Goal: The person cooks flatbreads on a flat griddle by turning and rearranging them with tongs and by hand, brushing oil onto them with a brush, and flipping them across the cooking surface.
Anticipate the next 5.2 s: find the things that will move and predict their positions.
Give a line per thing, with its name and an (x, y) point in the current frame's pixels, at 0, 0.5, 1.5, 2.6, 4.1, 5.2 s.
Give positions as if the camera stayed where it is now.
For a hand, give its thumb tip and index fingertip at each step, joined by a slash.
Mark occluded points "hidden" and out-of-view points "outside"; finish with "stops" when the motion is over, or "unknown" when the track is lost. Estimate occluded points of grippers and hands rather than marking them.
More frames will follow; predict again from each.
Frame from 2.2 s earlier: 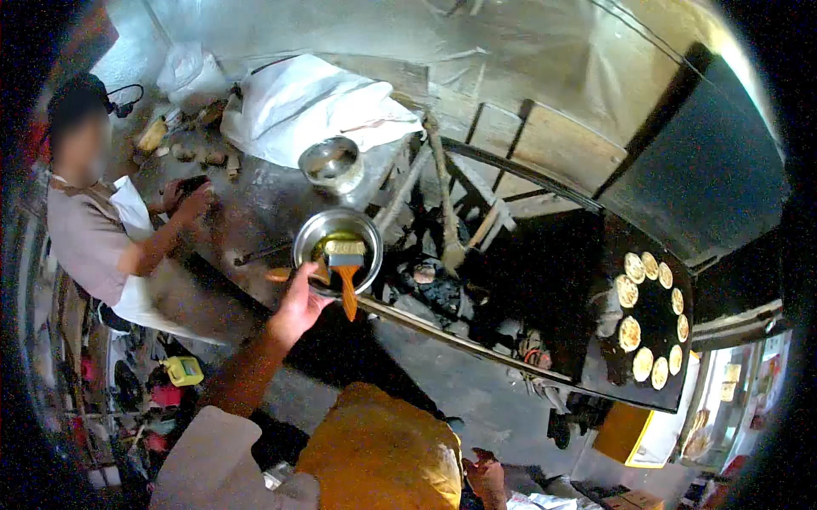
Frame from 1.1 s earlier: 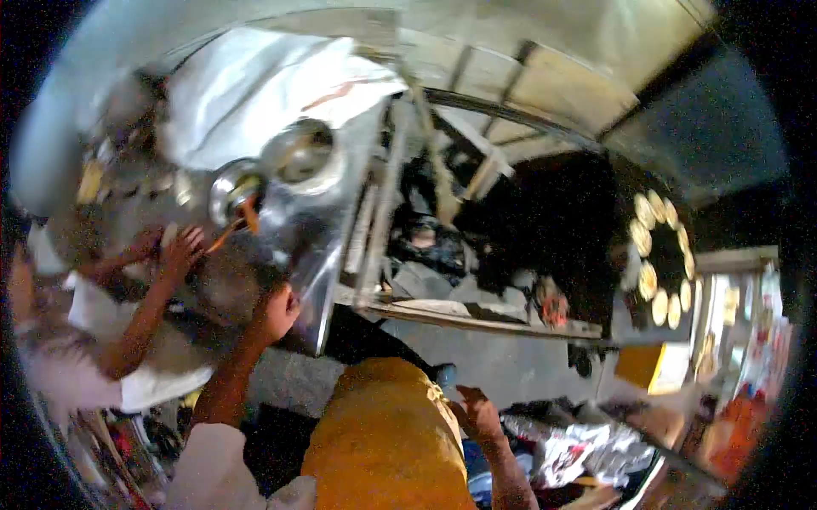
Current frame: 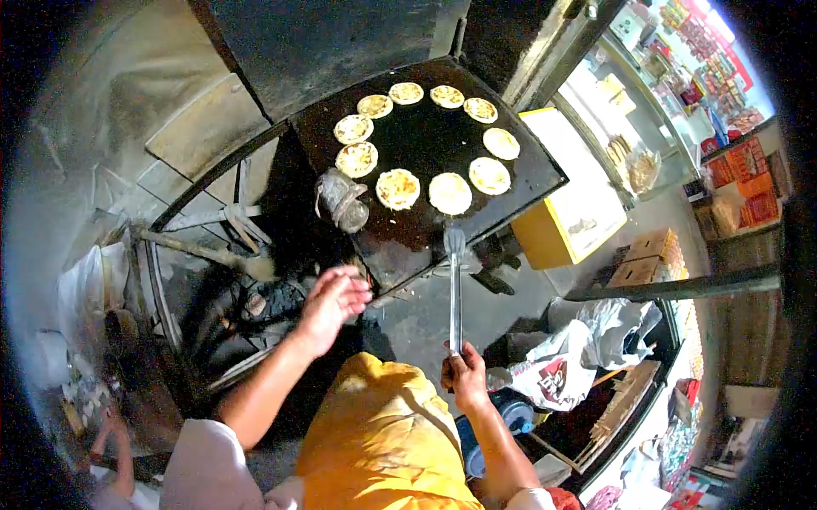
metal tongs: (456, 296) (405, 146) (394, 183) (424, 212) (484, 130) (509, 236)
round flatbread: (354, 129) (354, 129) (323, 130) (425, 125) stops
round flatbread: (374, 106) (374, 106) (374, 106) (400, 139) (423, 157) (423, 157)
round flatbread: (406, 93) (406, 93) (406, 93) (406, 93) (355, 137) (348, 138)
round flatbread: (480, 110) (480, 110) (480, 110) (480, 110) (471, 108) (419, 99)
round flatbread: (397, 189) (397, 189) (397, 189) (397, 189) (397, 189) (383, 168)
left hand: (344, 277)/(354, 271) (323, 119)/(324, 123) (310, 117)/(317, 122) (389, 148)/(403, 142) (357, 124)/(356, 96) (383, 159)/(381, 120)
right hand: (452, 351)/(447, 348) (438, 198)/(433, 183) (420, 245)/(422, 227) (434, 286)/(440, 267) (503, 169)/(499, 155) (504, 299)/(511, 282)

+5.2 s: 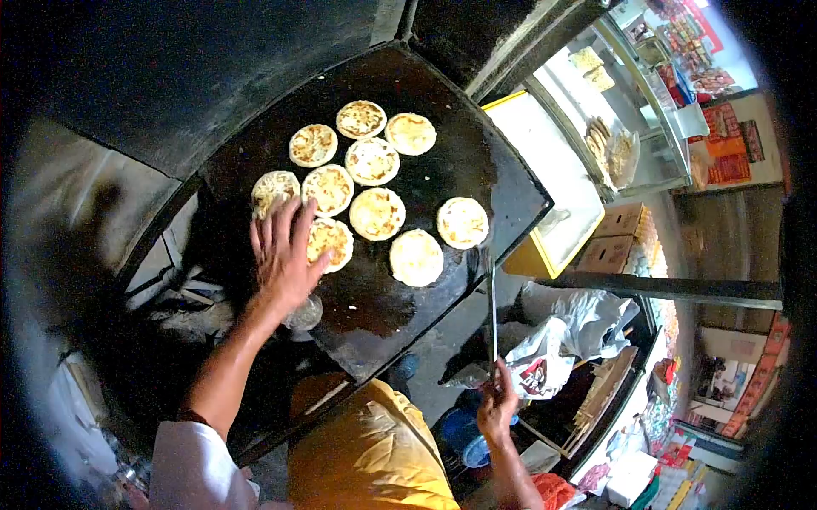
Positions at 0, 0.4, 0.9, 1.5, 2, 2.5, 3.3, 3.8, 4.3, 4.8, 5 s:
metal tongs: (493, 319) (491, 285) (458, 355) (423, 269) (468, 329) (329, 273) (335, 205) (362, 175) (399, 157) (438, 194) (444, 172)
round flatbread: (371, 161) (371, 161) (371, 161) (371, 161) (371, 161) (371, 161) (371, 161) (371, 161) (371, 161) (401, 137) (410, 120)
round flatbread: (377, 213) (377, 213) (377, 213) (374, 213) (426, 270) stops
round flatbread: (276, 193) (276, 193) (276, 193) (276, 193) (276, 193) (274, 199) (280, 220) stops
round flatbread: (313, 145) (313, 145) (313, 145) (313, 145) (313, 145) (313, 145) (291, 163) (284, 169) stops
round flatbread: (361, 120) (361, 120) (361, 120) (361, 120) (361, 120) (361, 120) (361, 120) (324, 137) stops
round flatbread: (410, 133) (410, 133) (410, 133) (410, 133) (410, 133) (410, 133) (410, 133) (410, 133) (368, 117) (364, 101) (364, 101)
round flatbread: (416, 258) (416, 258) (378, 275) (374, 268) stops
left hand: (325, 253)/(310, 202) (390, 415)/(391, 392) (374, 447)/(369, 436) (357, 449)/(351, 436) (369, 431)/(365, 417) (347, 435)/(342, 420) (334, 426)/(331, 411) (333, 424)/(329, 404) (339, 422)/(334, 407) stops
right hand: (488, 384)/(495, 362) (501, 346)/(502, 320) (490, 401)/(485, 384) (483, 315)/(462, 286) (515, 389)/(504, 364) (409, 327)/(378, 295) (404, 256)/(380, 230) (418, 230)/(399, 197) (448, 231)/(434, 190) (487, 264)/(470, 228) (488, 237)/(476, 204)

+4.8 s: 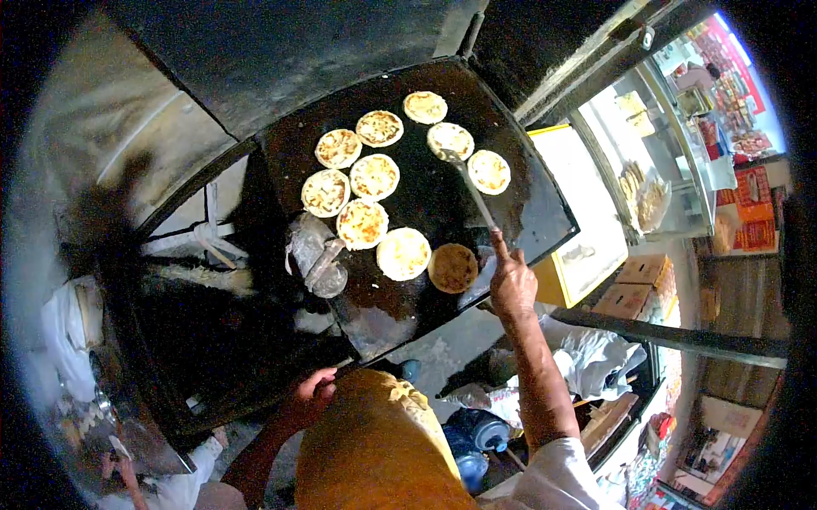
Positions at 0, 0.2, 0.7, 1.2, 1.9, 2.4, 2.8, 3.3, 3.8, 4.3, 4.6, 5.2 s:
metal tongs: (475, 195) (483, 178) (402, 217) (516, 272) (488, 344) (420, 201) (456, 140) (536, 191) (530, 278) (441, 334) (415, 325) (373, 310)
round flatbread: (374, 177) (374, 177) (377, 175) (483, 213) (500, 213) (500, 213) (500, 213) (500, 213) (498, 213) (483, 214) stops
round flatbread: (449, 142) (460, 129) stops
round flatbread: (379, 129) (379, 129) (379, 129) (379, 129) (379, 129) (378, 128) (375, 112) stops
left hand: (331, 387)/(333, 371) (333, 387)/(334, 374) (329, 383)/(331, 369) (364, 402)/(364, 384) (359, 404)/(359, 388) (340, 397)/(340, 379) (316, 384)/(319, 366) (324, 383)/(324, 367) (372, 412)/(372, 395) (379, 435)/(378, 420) (361, 439)/(360, 424) (326, 401)/(327, 382)
right hand: (508, 268)/(498, 231) (514, 244)/(507, 211) (458, 286)/(437, 250) (544, 349)/(539, 314) (517, 391)/(511, 371) (467, 270)/(454, 240) (478, 182)/(474, 163) (543, 241)/(545, 226) (535, 339)/(538, 317) (478, 396)/(473, 376) (462, 385)/(453, 365) (435, 374)/(423, 349)

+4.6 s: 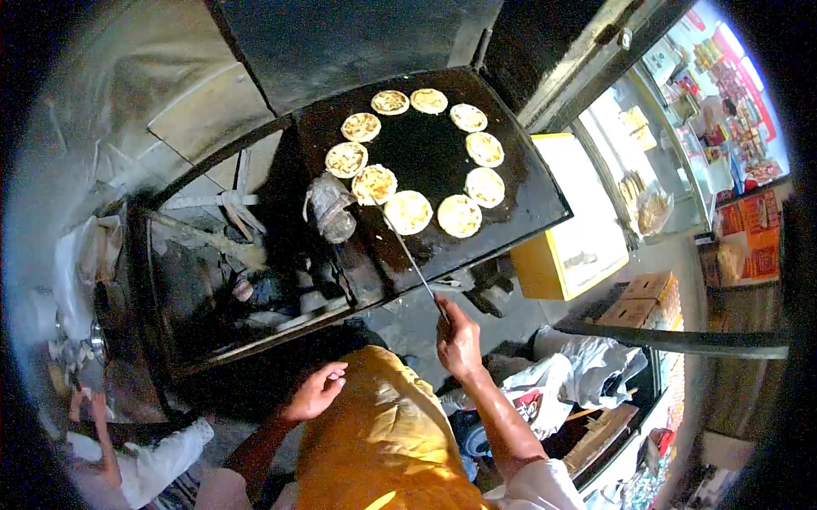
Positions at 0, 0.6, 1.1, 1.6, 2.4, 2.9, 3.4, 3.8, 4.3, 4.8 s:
metal tongs: (408, 255) (374, 250) (461, 298) (414, 358) (371, 486) (335, 507) outside outside (378, 508) (318, 466)
left hand: (344, 383)/(346, 367) (316, 333)/(321, 316) (344, 343)/(353, 327) (302, 402)/(304, 404) (284, 316)/(284, 305) (286, 318)/(281, 291) (303, 394)/(309, 379) outside outside/(363, 505) (308, 469)/(304, 464)
right hand: (449, 323)/(441, 298) (424, 312)/(415, 286) (463, 363)/(469, 339) (433, 412)/(436, 395) (353, 507)/(353, 506) outside outside outside outside outside

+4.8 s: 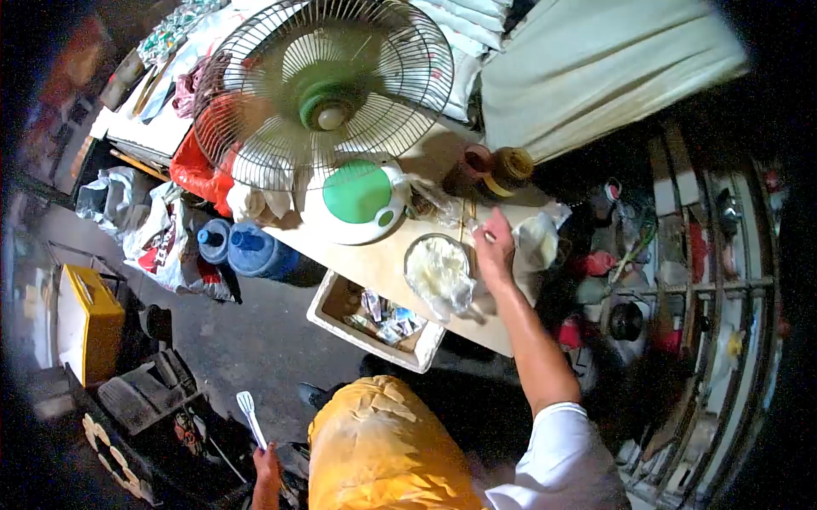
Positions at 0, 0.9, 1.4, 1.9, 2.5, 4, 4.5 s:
metal tongs: (258, 436) (267, 438) (250, 450) (270, 475) (272, 484) (270, 467) (268, 478)
reddish-brown drinking cup: (468, 170) (480, 167) outside hidden hidden hidden hidden
left hand: (271, 441)/(269, 447) (281, 448)/(278, 454) (265, 460)/(265, 465) (283, 479)/(287, 483) (285, 486)/(289, 490) (284, 472)/(286, 475) (282, 484)/(285, 486)
right hand: (476, 228)/(495, 209) (450, 184)/(468, 162) outside unknown

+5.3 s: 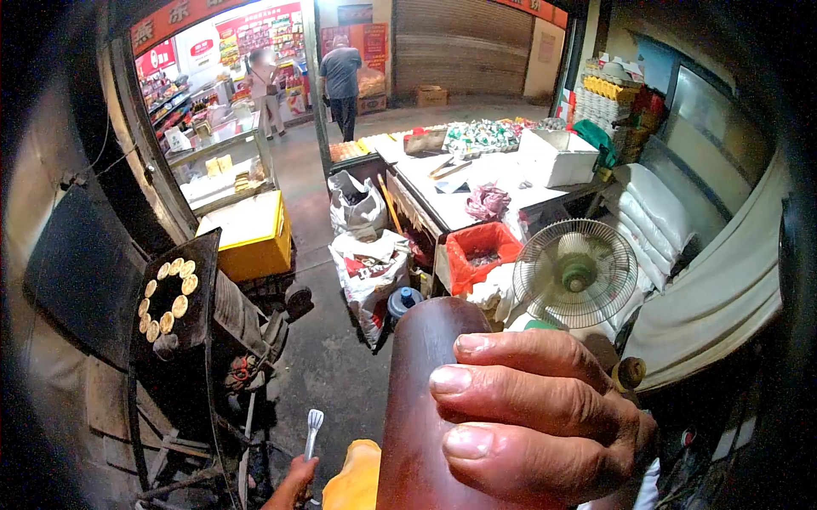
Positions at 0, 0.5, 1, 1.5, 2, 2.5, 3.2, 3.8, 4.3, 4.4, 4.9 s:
metal tongs: (310, 446) (309, 446) (310, 445) (317, 446) (345, 438) (356, 457) (323, 474) (270, 431) (270, 342) (270, 326) (246, 295)
reddish-brown drinking cup: (444, 408) (450, 405) (470, 404) (533, 395) (605, 368) (601, 354) (577, 350) (577, 350) hidden hidden hidden
left hand: (317, 458)/(314, 462) (315, 457)/(309, 459) (317, 458)/(313, 463) (322, 459)/(317, 463) (345, 452)/(338, 456) (361, 470)/(353, 474) (328, 482)/(325, 485) (274, 432)/(279, 431) (271, 342)/(273, 335) (276, 327)/(283, 324) (225, 333)/(230, 332)
right hand: (438, 443)/(455, 461) (454, 486)/(462, 448) (472, 496)/(480, 451) (535, 410)/(551, 375) (590, 379)/(605, 355) (596, 350)/(609, 344) (536, 384)/(552, 369) (363, 407)/(365, 399) (311, 370)/(306, 371) (307, 348)/(301, 349) (271, 299)/(272, 305)

